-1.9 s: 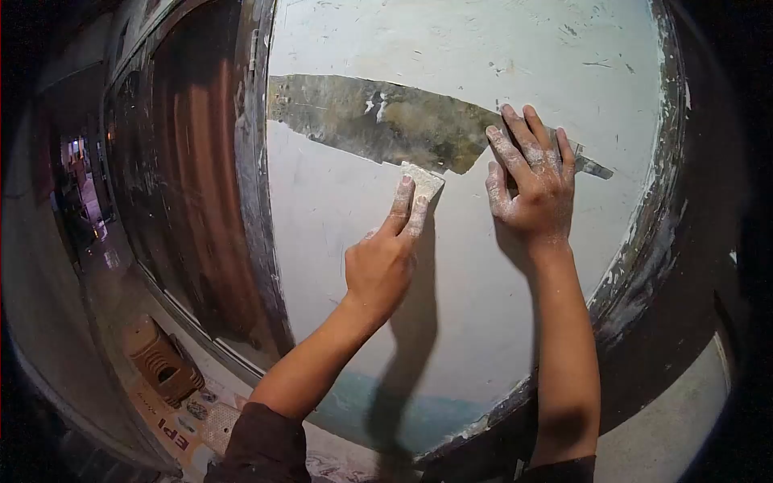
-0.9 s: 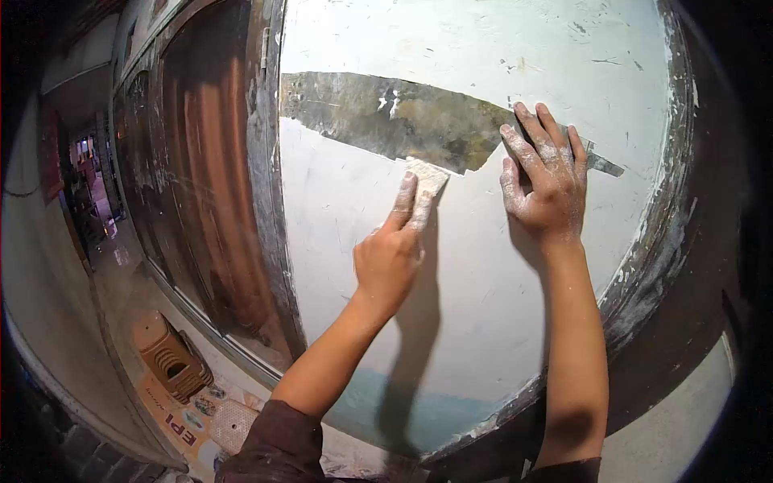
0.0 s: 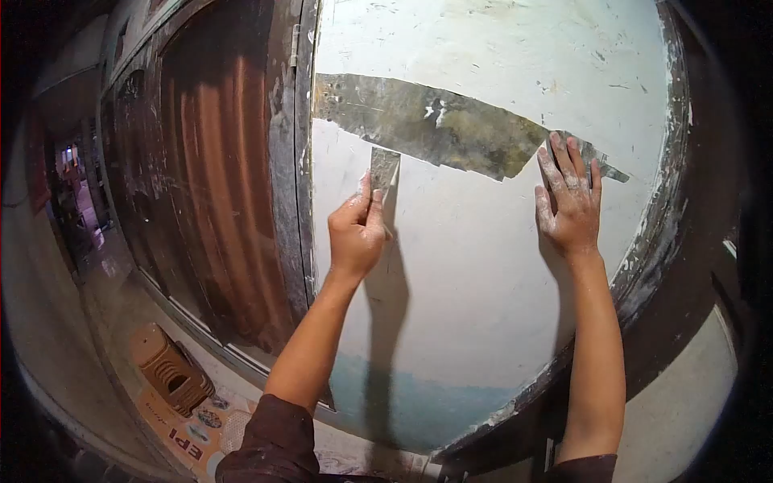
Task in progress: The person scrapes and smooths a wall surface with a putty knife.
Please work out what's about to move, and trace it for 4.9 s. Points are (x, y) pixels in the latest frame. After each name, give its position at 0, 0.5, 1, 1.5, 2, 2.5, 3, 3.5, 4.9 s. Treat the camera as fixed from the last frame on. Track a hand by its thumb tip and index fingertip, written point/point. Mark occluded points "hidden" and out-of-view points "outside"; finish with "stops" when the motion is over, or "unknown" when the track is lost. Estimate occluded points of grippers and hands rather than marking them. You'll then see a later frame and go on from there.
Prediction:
putty knife with yellow handle: (383, 176) (321, 152) (325, 143) (323, 141) (322, 141) (323, 140) (323, 139) (326, 143) (309, 143)
left hand: (380, 199)/(372, 177) (317, 188)/(327, 162) (321, 186)/(329, 164) (313, 189)/(327, 156) (308, 183)/(326, 152) (309, 183)/(325, 154) (308, 179)/(326, 148) (310, 182)/(329, 152) (303, 179)/(318, 147)
right hand: (544, 188)/(541, 150) (510, 165)/(512, 121) (512, 164)/(515, 124) (512, 166)/(514, 126) (513, 167)/(515, 130) stops

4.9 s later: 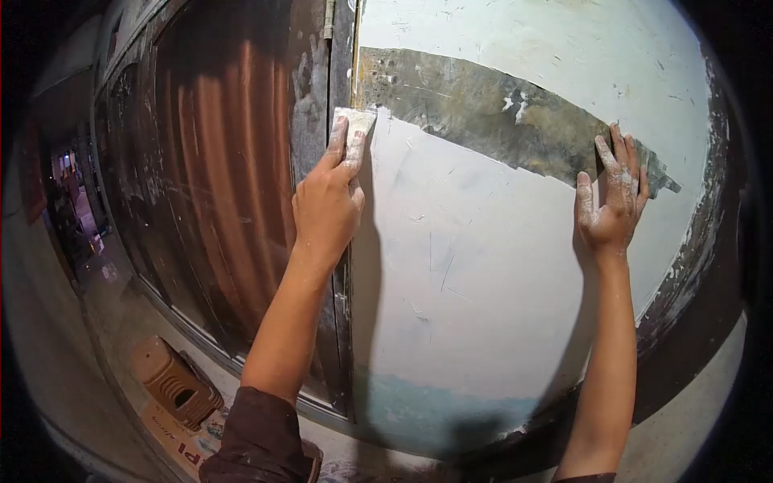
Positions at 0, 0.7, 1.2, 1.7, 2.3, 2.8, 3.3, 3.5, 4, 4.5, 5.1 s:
putty knife with yellow handle: (349, 134) (353, 128) (358, 133) (364, 134) (356, 130) (351, 124) (357, 138) (413, 166) (607, 247) (594, 221) (586, 219)
left hand: (341, 179)/(360, 139) (341, 180)/(356, 160) (346, 178)/(363, 150) (349, 186)/(363, 165) (343, 187)/(364, 142) (339, 176)/(358, 131) (351, 172)/(350, 131) (405, 158)/(394, 129) (538, 243)/(540, 209) (455, 190)/(424, 134) (446, 157)/(440, 107)

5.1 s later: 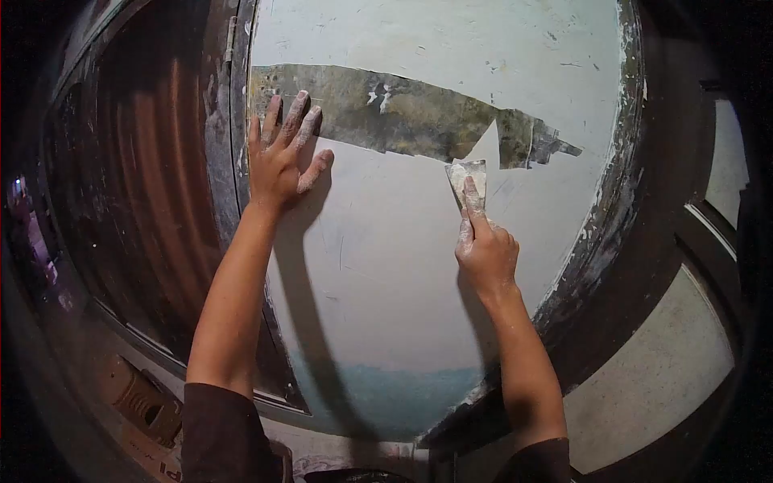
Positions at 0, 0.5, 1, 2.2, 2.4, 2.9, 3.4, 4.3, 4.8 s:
putty knife with yellow handle: (470, 191) (465, 187) (464, 176) (455, 161) (442, 156) (448, 157) (430, 153) (503, 131) (575, 150)
left hand: (326, 152)/(317, 110) (321, 142)/(317, 103) (318, 143)/(316, 104) (321, 143)/(316, 106) (322, 142)/(319, 106) (315, 142)/(313, 108) (313, 143)/(314, 107) (325, 140)/(317, 103) (356, 113)/(351, 75)
right hand: (466, 223)/(468, 182) (464, 226)/(458, 177) (471, 214)/(455, 169) (481, 204)/(469, 188) (466, 200)/(461, 188) (473, 191)/(447, 167) (467, 188)/(427, 155) (494, 163)/(492, 129) (574, 168)/(572, 158)

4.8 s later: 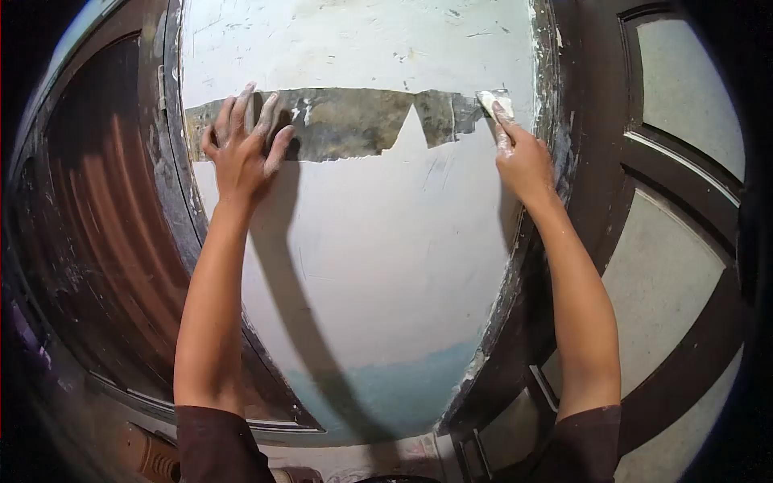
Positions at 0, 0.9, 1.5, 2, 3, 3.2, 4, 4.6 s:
putty knife with yellow handle: (499, 112) (499, 83) (499, 79) (498, 78) (497, 59) (494, 56) (493, 54) (489, 40)
left hand: (284, 131)/(273, 97) (359, 93)/(345, 52) (356, 93)/(341, 52) stops
right hand: (500, 129)/(498, 120) (498, 106)/(493, 95) (499, 109)/(493, 94) (498, 107)/(492, 95) (498, 87)/(492, 72) (496, 84)/(491, 71) (492, 80)/(487, 67) (494, 67)/(488, 53)

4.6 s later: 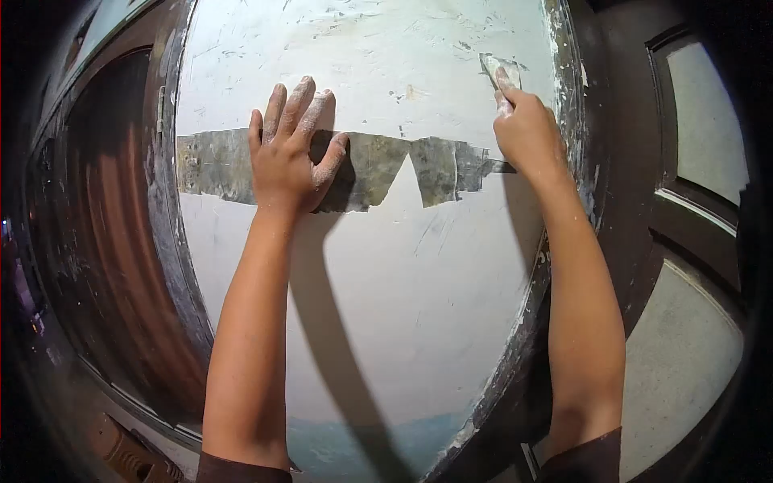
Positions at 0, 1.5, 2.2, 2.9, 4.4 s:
right hand: (508, 110)/(503, 94) (510, 127)/(503, 110) (506, 116)/(500, 98) (508, 124)/(498, 104) (496, 112)/(489, 91)

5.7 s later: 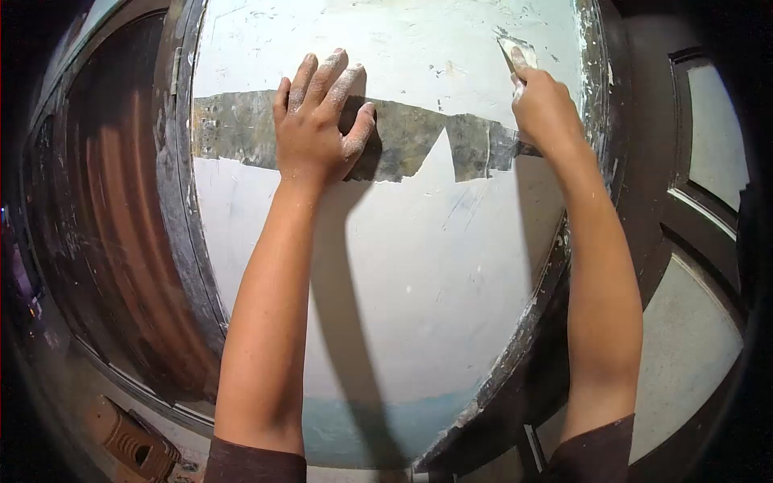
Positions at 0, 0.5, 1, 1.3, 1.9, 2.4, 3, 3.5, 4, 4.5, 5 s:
right hand: (524, 88)/(515, 75) (519, 80)/(515, 85) (517, 82)/(512, 79) (518, 85)/(509, 77) (512, 76)/(507, 73) (514, 82)/(506, 68) (515, 75)/(511, 66) (522, 80)/(517, 66) (516, 75)/(515, 67) stops

